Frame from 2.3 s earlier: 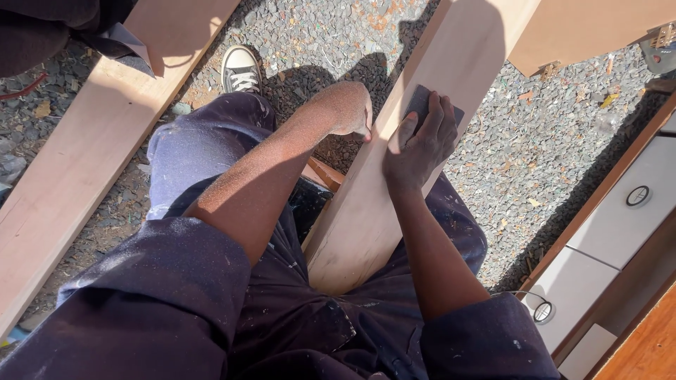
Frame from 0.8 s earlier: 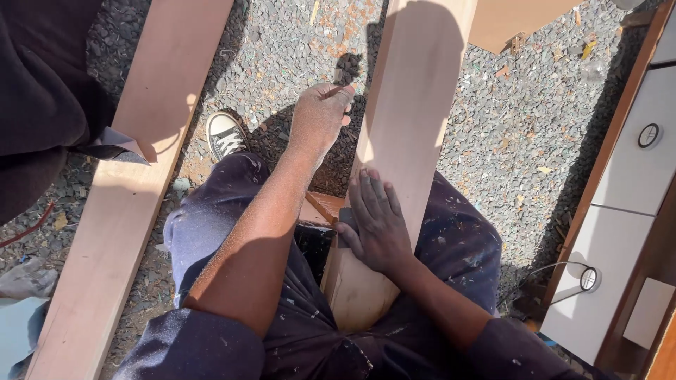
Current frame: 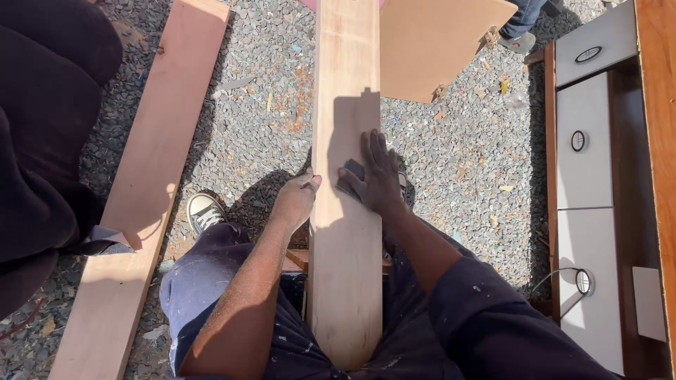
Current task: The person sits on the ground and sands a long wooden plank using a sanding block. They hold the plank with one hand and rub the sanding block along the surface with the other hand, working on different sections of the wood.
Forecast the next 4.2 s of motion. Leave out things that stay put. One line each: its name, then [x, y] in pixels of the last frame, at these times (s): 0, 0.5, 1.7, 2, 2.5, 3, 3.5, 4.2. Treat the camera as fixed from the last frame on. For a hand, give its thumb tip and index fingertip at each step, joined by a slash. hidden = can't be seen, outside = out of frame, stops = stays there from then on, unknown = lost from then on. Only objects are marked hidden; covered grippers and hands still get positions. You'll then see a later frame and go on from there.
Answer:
long pale wooden plank: [346, 148] [341, 162] [342, 148] [333, 152] [333, 155] [332, 160] [325, 146] [348, 119]
dark grey sanding block: [355, 177] [344, 244] [353, 208] [364, 187] [368, 194] [367, 185] [344, 245] [358, 230]
left hand: [316, 181]/[315, 176] [310, 174]/[302, 171] [312, 192]/[298, 180] [308, 191]/[294, 182] [307, 190]/[292, 181] [305, 188]/[293, 177] [331, 234]/[317, 213] [347, 222]/[339, 224]
right hand: [338, 181]/[363, 140] [324, 253]/[342, 218] [336, 208]/[346, 181] [350, 184]/[365, 173] [363, 202]/[368, 189] [360, 193]/[368, 175] [338, 250]/[340, 220] [349, 245]/[341, 216]

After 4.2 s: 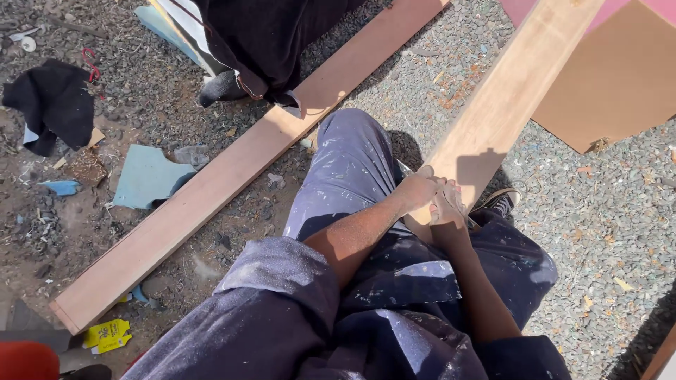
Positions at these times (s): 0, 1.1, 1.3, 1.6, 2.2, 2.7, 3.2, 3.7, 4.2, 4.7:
long pale wooden plank: [502, 100] [491, 117] [486, 115] [481, 108] [486, 134] [483, 138] [486, 128] [493, 107] [492, 98] [484, 111]
dark grey sanding block: [444, 203] [444, 208] [440, 202] [438, 195] [449, 153] [430, 194] [424, 190] [434, 154] [439, 158] [430, 182]
left hand: [444, 184]/[435, 184] [458, 190]/[424, 168] [452, 183]/[420, 164] [447, 176]/[426, 168] [409, 137]/[407, 151] [411, 135]/[411, 148] [413, 133]/[414, 148] [419, 143]/[419, 165] [423, 143]/[410, 152] [414, 138]/[413, 156]
right hand: [428, 210]/[436, 184] [420, 204]/[423, 197] [428, 202]/[430, 190] [422, 201]/[429, 185] [442, 171]/[445, 150] [416, 193]/[436, 178] [411, 189]/[434, 173] [428, 161]/[437, 141] [429, 176]/[432, 152] [430, 184]/[431, 160]

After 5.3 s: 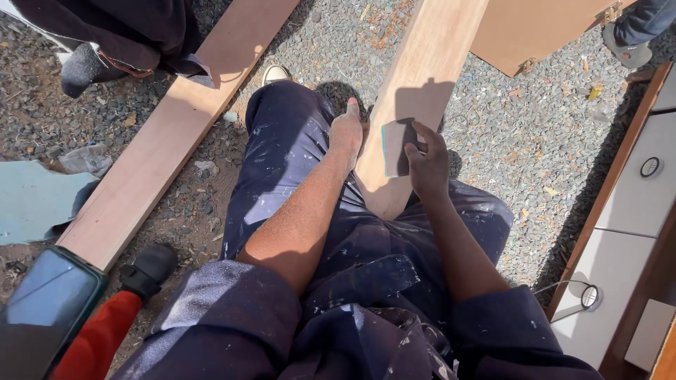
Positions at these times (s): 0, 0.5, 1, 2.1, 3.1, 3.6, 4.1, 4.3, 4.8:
long pale wooden plank: [426, 76] [433, 76] [435, 69] [425, 68] [426, 50] [428, 40] [418, 73] [415, 79] [433, 72]
dark grey sanding block: [397, 147] [384, 128] [380, 132] [371, 170] [401, 155] [389, 152] [399, 135] [404, 126] [378, 136]
left hand: [356, 100]/[364, 121] [350, 99]/[361, 124] [350, 90]/[355, 105] [366, 96]/[369, 114] [383, 130]/[369, 131] [382, 109]/[360, 112] [392, 96]/[371, 110] [389, 82]/[373, 98] [366, 63]/[364, 84]
right hand: [409, 144]/[419, 118] [369, 144]/[387, 110] [368, 150]/[373, 120] [369, 183]/[365, 151] [407, 153]/[423, 125] [392, 139]/[423, 129] [402, 120]/[425, 109] [406, 110]/[428, 92] [354, 157]/[385, 119]

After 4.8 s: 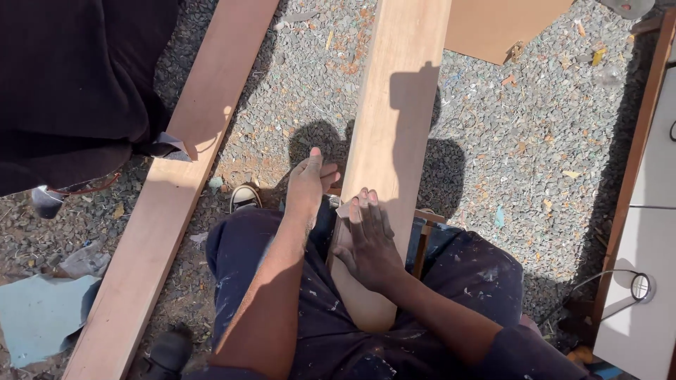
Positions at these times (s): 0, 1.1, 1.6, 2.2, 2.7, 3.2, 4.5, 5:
long pale wooden plank: [391, 137] [400, 137] [398, 143] [386, 141] [380, 128] [381, 125] [381, 144] [385, 140]
dark grey sanding block: [351, 216] [386, 116] hidden hidden hidden hidden hidden hidden
left hand: [318, 147]/[326, 156] [309, 143]/[325, 156] [296, 140]/[316, 145] [288, 144]/[309, 140] [325, 167]/[326, 162] [350, 186]/[340, 153] [363, 172]/[355, 145] [364, 170]/[357, 144]
right hand: [331, 244]/[353, 196] [351, 131]/[374, 93] [344, 160]/[334, 133] [319, 239]/[321, 194] [332, 237]/[344, 191] [370, 153]/[397, 125] [367, 184]/[389, 153] [392, 113]/[408, 90]

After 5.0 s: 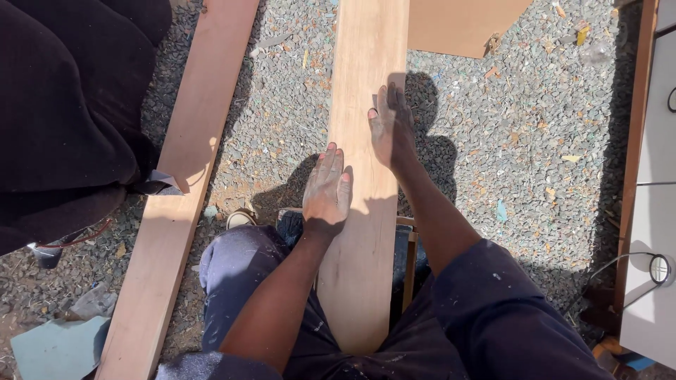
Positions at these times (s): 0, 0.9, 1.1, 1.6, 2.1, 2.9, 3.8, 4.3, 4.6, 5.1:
long pale wooden plank: [365, 142] [366, 136] [364, 134] [366, 144] [370, 137] [368, 126] [370, 141] [370, 131] [368, 136] [368, 139]
dark grey sanding block: hidden [383, 137] [383, 139] [389, 160] [395, 121] [385, 144] [383, 210] [384, 166] [376, 186] [387, 168]
left hand: [346, 174]/[339, 150] [344, 177]/[339, 150] [345, 177]/[341, 150] [346, 168]/[326, 148] [347, 168]/[326, 147] [345, 168]/[327, 148] [342, 163]/[328, 147] stops
right hand: [369, 115]/[382, 91] [377, 111]/[385, 104] [377, 132]/[392, 114] [382, 154]/[405, 133] [391, 117]/[414, 99] [366, 160]/[376, 135] [367, 237]/[374, 202] [357, 192]/[376, 159] [352, 219]/[367, 185] [384, 181]/[397, 149]

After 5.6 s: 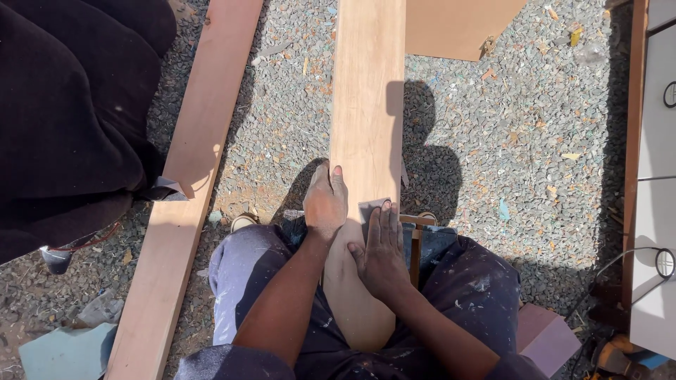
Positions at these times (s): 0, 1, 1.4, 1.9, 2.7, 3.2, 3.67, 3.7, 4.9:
long pale wooden plank: [367, 148] [366, 146] [364, 134] [372, 125] [371, 138] [372, 145] stops
dark grey sanding block: [373, 215] [375, 219] [379, 144] [387, 183] [381, 173] [382, 230] [368, 189] [367, 188] [366, 222]
left hand: [335, 167]/[329, 163] [335, 166]/[329, 161] [335, 192]/[328, 175] [357, 221]/[341, 206] [332, 206]/[342, 208] [331, 189]/[338, 188] [332, 192]/[337, 186] [331, 192]/[336, 187] [339, 197]/[341, 197]
right hand: [351, 241]/[376, 208] [353, 248]/[372, 208] [356, 165]/[383, 137] [363, 201]/[387, 162] [371, 189]/[383, 155] [370, 219]/[391, 195] [356, 177]/[378, 159] [357, 178]/[378, 160] [356, 213]/[369, 194]

